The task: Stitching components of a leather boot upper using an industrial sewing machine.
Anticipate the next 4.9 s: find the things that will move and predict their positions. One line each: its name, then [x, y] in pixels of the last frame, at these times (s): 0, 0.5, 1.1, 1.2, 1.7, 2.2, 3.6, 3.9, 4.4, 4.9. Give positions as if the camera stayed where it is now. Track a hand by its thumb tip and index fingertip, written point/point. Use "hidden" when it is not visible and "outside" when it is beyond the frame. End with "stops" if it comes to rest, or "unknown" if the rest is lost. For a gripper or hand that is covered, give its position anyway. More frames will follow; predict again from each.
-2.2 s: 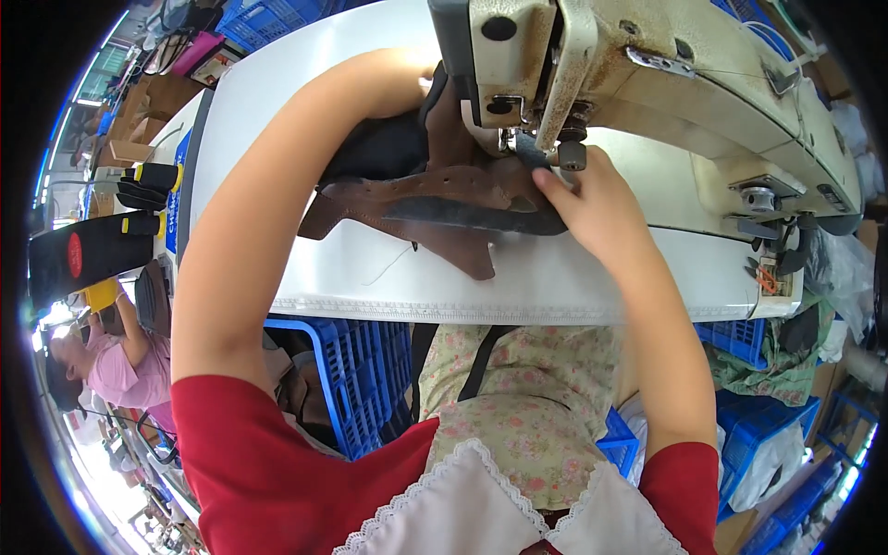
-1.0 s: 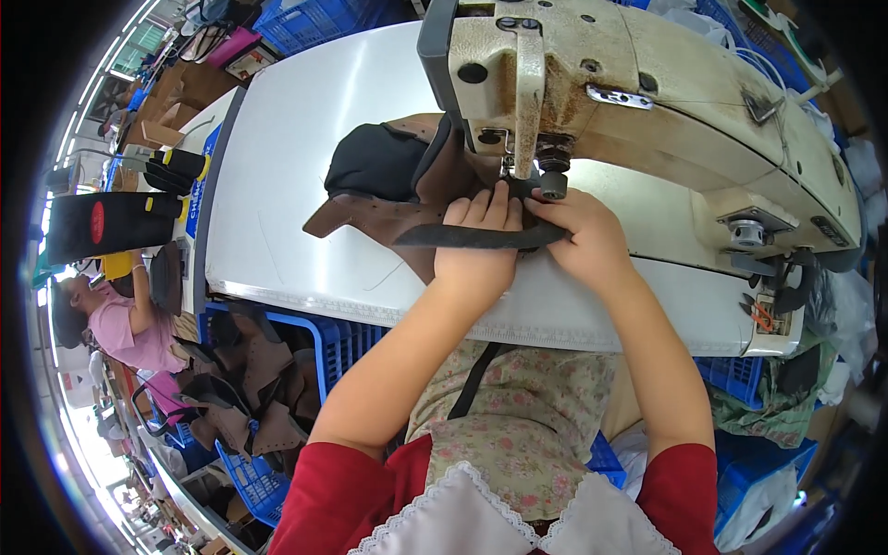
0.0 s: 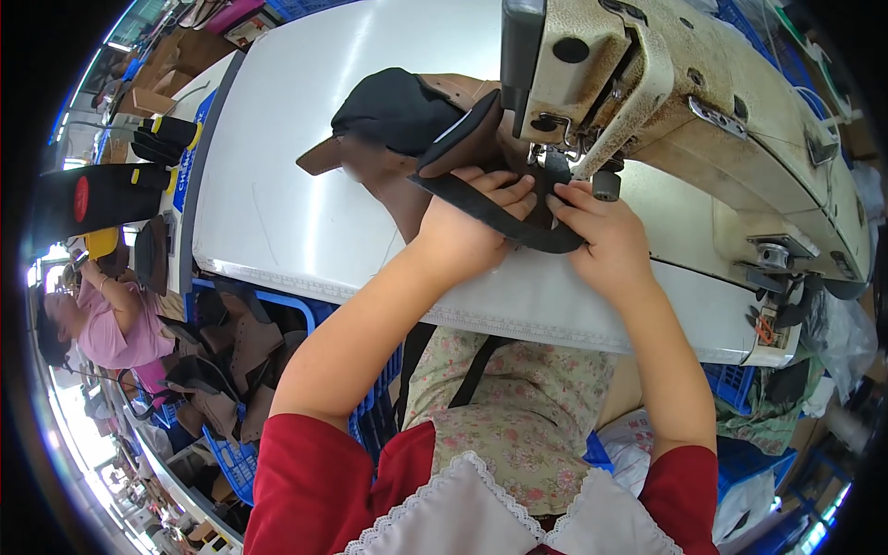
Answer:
brown leather boot upper with black lining: [423, 150] [424, 142] [429, 122] [430, 120] [431, 117] [432, 112] [433, 103] [440, 93] [437, 85] [460, 89]
black trim strip: [519, 230] [512, 228] [506, 210] [507, 210] [508, 204] [505, 200] [509, 188] [513, 178] [513, 159] [545, 173]
left hand: [507, 225]/[530, 200] [505, 220]/[526, 196] [500, 201]/[520, 185] [500, 200]/[520, 184] [500, 195]/[521, 179] [500, 194]/[524, 178] [496, 178]/[516, 176] [496, 166]/[516, 169] [507, 168]/[525, 165] [506, 181]/[537, 165]
right hand: [580, 236]/[556, 203] [576, 239]/[552, 201] [568, 231]/[550, 193] [567, 230]/[549, 192] [565, 225]/[549, 186] [561, 220]/[549, 182] [538, 229]/[542, 185] [537, 220]/[541, 179] [534, 218]/[542, 183] [559, 214]/[559, 190]

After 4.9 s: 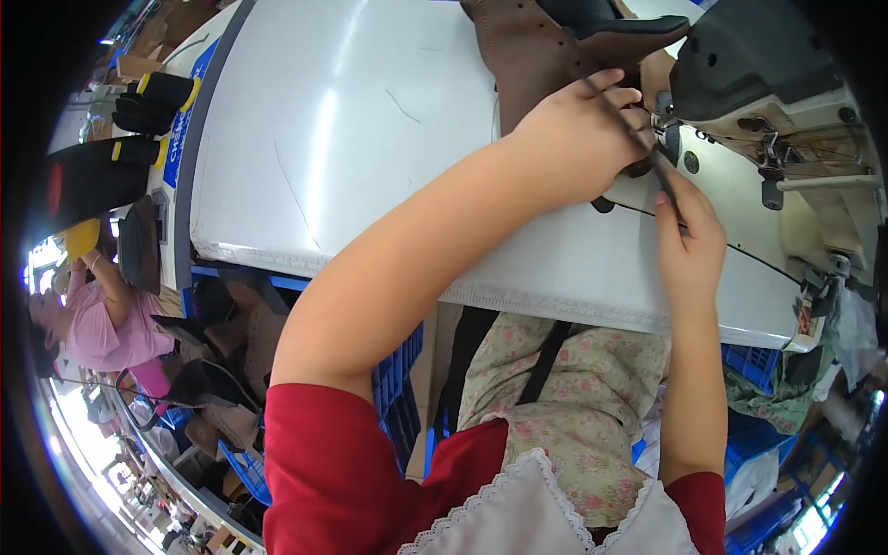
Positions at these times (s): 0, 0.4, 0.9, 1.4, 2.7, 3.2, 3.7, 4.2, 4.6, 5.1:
brown leather boot upper with black lining: [562, 44] [556, 48] [550, 37] [539, 43] [539, 37] [541, 37] [541, 33] [539, 25] [520, 35] [515, 44]
black trim strip: [649, 153] [593, 205] [603, 200] [601, 200] [606, 185] [605, 184] [607, 175] [611, 171] [617, 164] [617, 165]
left hand: [609, 156]/[645, 142] [563, 225]/[606, 180] [581, 154]/[617, 149] [577, 142]/[616, 152] [577, 130]/[610, 141] [579, 131]/[605, 144] [579, 125]/[607, 137] [587, 129]/[614, 138] [588, 134]/[615, 140] [595, 141]/[613, 142]
right hand: [663, 198]/[662, 173] [653, 210]/[643, 172] [626, 216]/[625, 184] [629, 224]/[632, 186] [621, 221]/[638, 184] [623, 220]/[639, 183] [621, 215]/[641, 174] [620, 213]/[640, 174] [625, 207]/[649, 168] [625, 206]/[645, 169]

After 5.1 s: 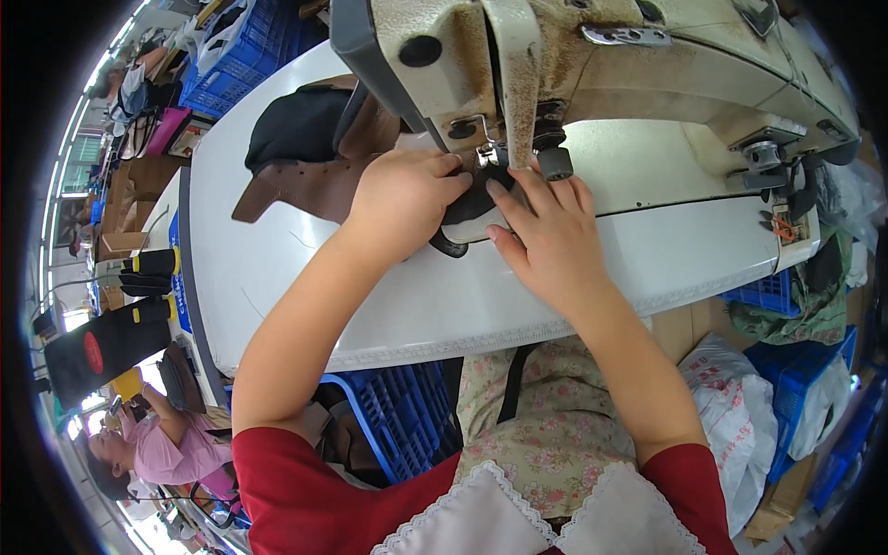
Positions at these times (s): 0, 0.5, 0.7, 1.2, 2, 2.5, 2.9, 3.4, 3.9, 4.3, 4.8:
brown leather boot upper with black lining: [340, 160] [337, 173] [335, 176] [340, 174] [344, 175] [343, 179] [346, 182] [350, 192] [357, 199] [364, 203] [373, 216]
black trim strip: [472, 201] [483, 190] [486, 189] [476, 196] [438, 197] [433, 213] [435, 217] [441, 215] [451, 209] [455, 206] [463, 208]
left hand: [442, 193]/[462, 182] [451, 189]/[467, 171] [450, 187]/[468, 168] [436, 222]/[453, 194] [394, 232]/[412, 205] [407, 243]/[413, 229] [413, 249]/[417, 234] [419, 264]/[430, 242] [439, 266]/[444, 246] [449, 267]/[450, 246] [466, 266]/[470, 241]
right hand: [497, 231]/[500, 189] [495, 229]/[510, 184] [495, 229]/[510, 184] [492, 228]/[495, 200] [475, 210]/[473, 192] [474, 240]/[465, 216] [472, 240]/[467, 214] [477, 236]/[472, 207] [484, 228]/[480, 197] [487, 225]/[481, 194] [498, 215]/[492, 192]

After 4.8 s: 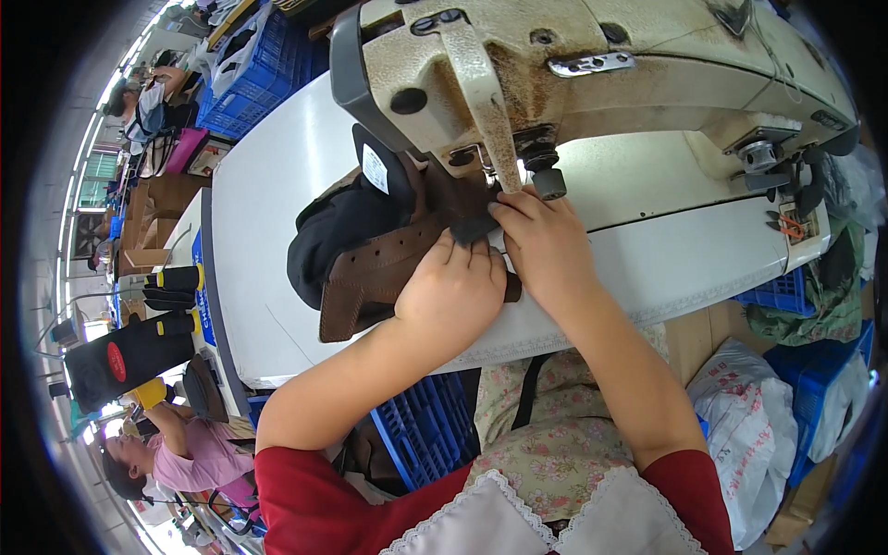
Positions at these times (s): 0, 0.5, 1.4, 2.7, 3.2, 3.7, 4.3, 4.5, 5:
brown leather boot upper with black lining: [388, 236] [401, 252] [398, 266] [423, 291] [430, 285] [432, 281] [433, 281] [433, 280] [442, 270]
black trim strip: [473, 226] [474, 237] [470, 248] [492, 251] [500, 242] [505, 239] [513, 236] [512, 236] [518, 224]
left hand: [478, 282]/[481, 258] [487, 291]/[491, 263] [427, 192]/[441, 146] [469, 203]/[462, 156] [474, 200]/[427, 121] [478, 197]/[460, 129] [481, 204]/[453, 141] [474, 199]/[449, 143] [478, 192]/[441, 129]
right hand: [507, 231]/[500, 210] [503, 238]/[496, 211] [496, 251]/[492, 218] [522, 242]/[501, 220] [525, 230]/[504, 212] [527, 233]/[505, 219] [531, 237]/[513, 223] [532, 236]/[513, 220] [538, 222]/[514, 205]

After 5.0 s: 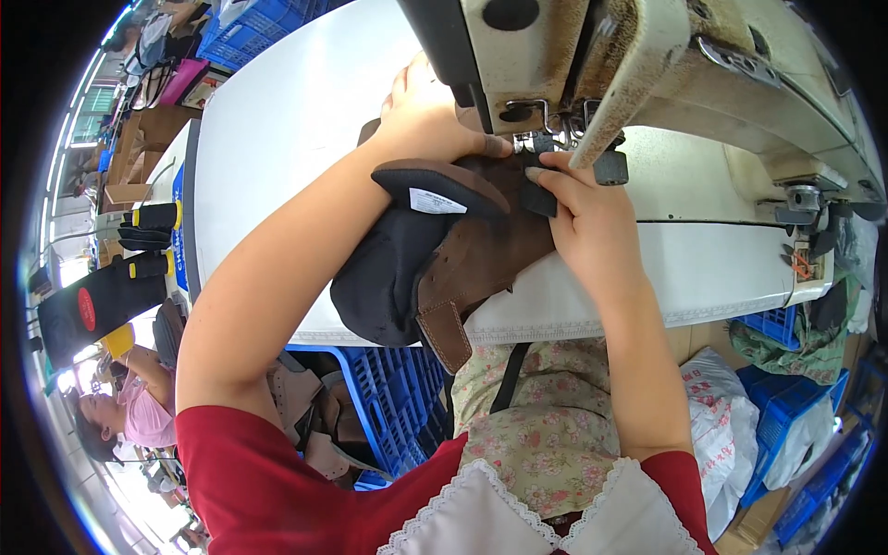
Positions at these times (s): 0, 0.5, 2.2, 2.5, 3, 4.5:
brown leather boot upper with black lining: [444, 233] [437, 236] [455, 227] [455, 218] [449, 207] [414, 179]
black trim strip: [538, 197] [536, 198] [544, 179] [540, 174] [539, 162] hidden
left hand: [497, 155]/[465, 80] [483, 158]/[488, 121] [478, 120]/[475, 81] [478, 108]/[482, 80] [458, 95]/[459, 71] [484, 226]/[488, 204]
right hand: [561, 199]/[538, 176] [557, 200]/[541, 178] [559, 190]/[544, 178] [559, 186]/[542, 171] [559, 176]/[542, 161] [554, 197]/[563, 145]

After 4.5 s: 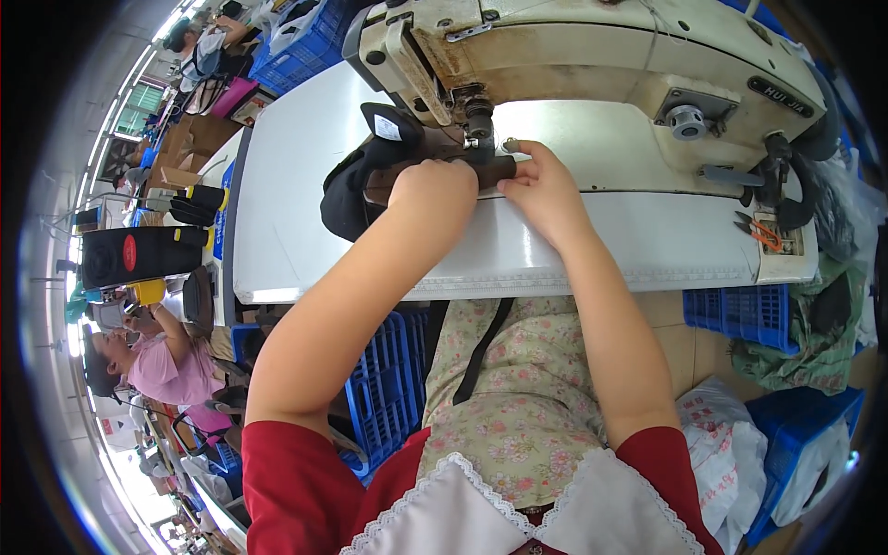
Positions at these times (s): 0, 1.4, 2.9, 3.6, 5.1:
brown leather boot upper with black lining: [395, 169] [404, 184] [404, 181] [406, 181] [416, 186]
left hand: [443, 204]/[447, 188] [464, 222]/[474, 191] [456, 230]/[476, 200] [459, 230]/[471, 202] [474, 233]/[489, 201]
right hand: [500, 185]/[510, 148] [495, 190]/[493, 174] stops

